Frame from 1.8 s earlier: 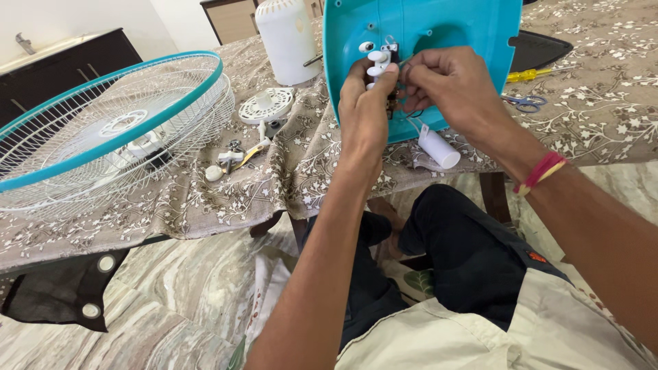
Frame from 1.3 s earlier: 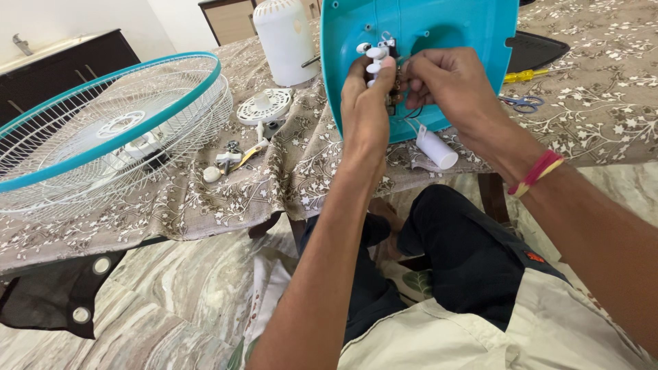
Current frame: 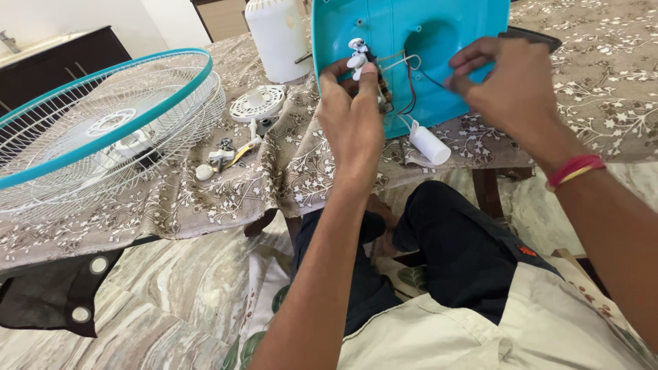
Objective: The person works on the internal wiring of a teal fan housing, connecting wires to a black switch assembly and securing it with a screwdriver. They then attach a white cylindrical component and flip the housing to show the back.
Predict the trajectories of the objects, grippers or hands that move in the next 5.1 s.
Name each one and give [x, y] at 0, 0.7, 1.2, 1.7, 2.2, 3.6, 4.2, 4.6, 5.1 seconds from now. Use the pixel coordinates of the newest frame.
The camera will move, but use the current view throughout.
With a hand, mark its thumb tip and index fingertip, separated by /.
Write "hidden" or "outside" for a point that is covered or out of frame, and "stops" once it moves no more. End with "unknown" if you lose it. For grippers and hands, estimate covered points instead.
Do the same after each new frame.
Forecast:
left hand: [368, 66]/[355, 66] [368, 62]/[352, 66] [372, 60]/[355, 63] [377, 69]/[357, 66] [378, 71]/[354, 64] [373, 68]/[359, 65] [384, 71]/[361, 65] stops
right hand: [452, 79]/[456, 63] [441, 70]/[437, 52] [432, 28]/[429, 8] [405, 69]/[406, 58] [407, 62]/[408, 64] [406, 63]/[399, 57] [403, 77]/[398, 69] stops

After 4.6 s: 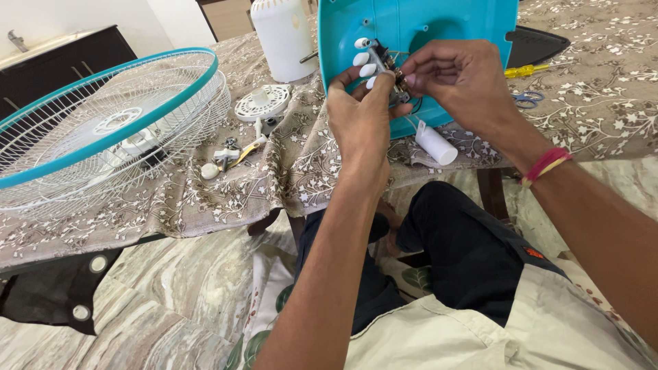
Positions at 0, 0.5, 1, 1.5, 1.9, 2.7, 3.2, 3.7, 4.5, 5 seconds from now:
black switch assembly with white buttons: [382, 68] [383, 67] [383, 67] [379, 66] [374, 72] [378, 66] [398, 82] [399, 78] [381, 62] [375, 66]
left hand: [391, 73]/[365, 67] [391, 75]/[366, 67] [391, 73]/[365, 66] [395, 74]/[375, 73] [394, 83]/[362, 71] [384, 75]/[365, 65] [409, 124]/[382, 49] [386, 104]/[383, 40] [373, 78]/[359, 81] [367, 82]/[359, 87]
right hand: [409, 79]/[403, 70] [410, 79]/[405, 70] [409, 80]/[410, 67] [406, 81]/[415, 59] [407, 81]/[416, 65] [402, 82]/[410, 63] [416, 84]/[430, 60] [424, 82]/[418, 63] [391, 58]/[394, 46] [386, 64]/[389, 57]

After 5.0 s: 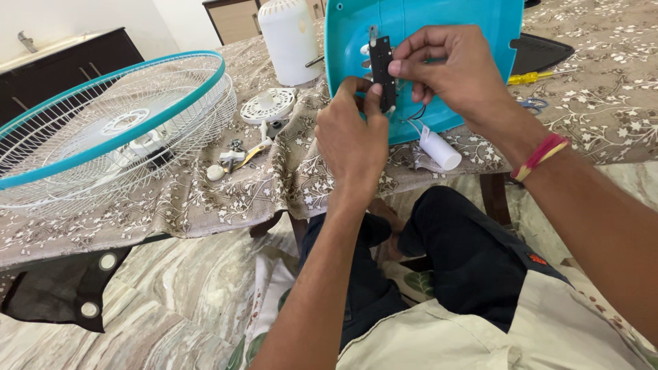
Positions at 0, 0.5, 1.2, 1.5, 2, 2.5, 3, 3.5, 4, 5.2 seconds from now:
left hand: [375, 86]/[367, 91] [373, 86]/[365, 90] [367, 84]/[308, 62] [380, 97]/[364, 89] [385, 99]/[371, 89] [376, 96]/[371, 90] [383, 102]/[370, 89] [383, 102]/[371, 89] [381, 100]/[369, 87] [377, 97]/[365, 82]
right hand: [394, 69]/[397, 61] [395, 65]/[397, 63] [387, 60]/[390, 59] [385, 65]/[387, 63] [388, 62]/[389, 62] [388, 55]/[392, 48] [378, 57]/outside [375, 61]/[370, 26] [373, 50]/[372, 15] [375, 41]/[374, 18]

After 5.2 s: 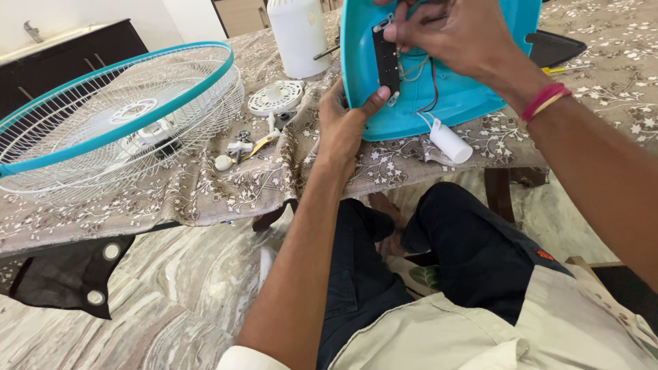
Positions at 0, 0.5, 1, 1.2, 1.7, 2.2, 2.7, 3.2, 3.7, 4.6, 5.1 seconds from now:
left hand: [390, 90]/[378, 74] [392, 91]/[379, 77] [393, 92]/[381, 76] [395, 91]/[381, 77] [398, 92]/[378, 80] [398, 98]/[381, 80] [394, 97]/[378, 82] [380, 93]/[375, 81] [358, 74]/[340, 70] [266, 155]/[263, 154] [317, 94]/[302, 89]
right hand: [390, 32]/[390, 8] [393, 20]/[389, 6] [402, 17]/[394, 11] [404, 17]/[397, 9] [408, 7]/[399, 6] [420, 48]/[415, 20] [408, 56]/[409, 29] [437, 58]/[432, 42] [422, 99]/[421, 96] [440, 82]/[428, 105] [439, 86]/[446, 71]

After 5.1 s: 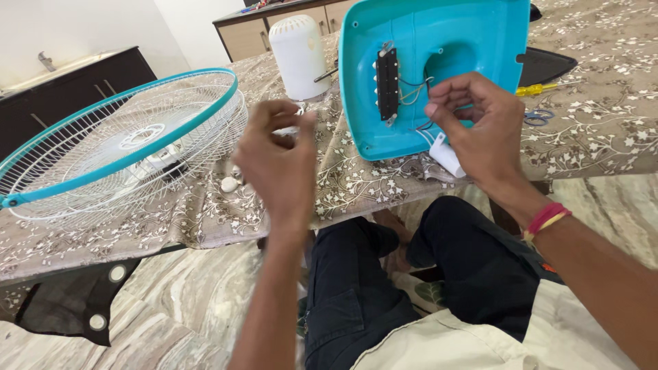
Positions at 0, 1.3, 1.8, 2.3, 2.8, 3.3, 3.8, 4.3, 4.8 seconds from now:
small metal screw: [302, 111] [387, 46] [379, 50] [376, 50] [376, 52] hidden hidden hidden hidden
left hand: [310, 118]/[296, 114] [392, 83]/[323, 36] [398, 92]/[349, 86] [391, 91]/[351, 93] [402, 100]/[355, 91] stops
right hand: [427, 106]/[433, 92] [398, 47]/[407, 25] [389, 48]/[395, 35] [388, 51]/[392, 32] [384, 47]/[393, 28] [385, 47]/[387, 40] [377, 47]/[389, 50] [378, 44]/[395, 52] [378, 52]/[391, 41]

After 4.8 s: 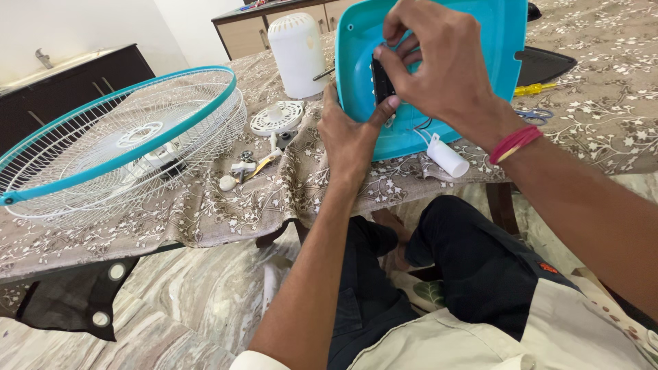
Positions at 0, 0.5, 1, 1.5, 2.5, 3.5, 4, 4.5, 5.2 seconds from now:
yellow screwdriver: [533, 88] [533, 88] [533, 88] [533, 88] [530, 89] [465, 319] [454, 326] [427, 257] [439, 18]
left hand: [403, 100]/[357, 92] [400, 96]/[356, 94] [392, 96]/[354, 88] [393, 96]/[354, 86] [385, 93]/[357, 81] [390, 92]/[357, 84] stops
right hand: [382, 51]/[395, 41] [383, 45]/[401, 47] [386, 52]/[405, 39] [381, 36]/[396, 49] [541, 93]/[532, 78] [443, 103]/[432, 99] [460, 315]/[433, 318] [435, 286]/[429, 270] [472, 10]/[462, 2]

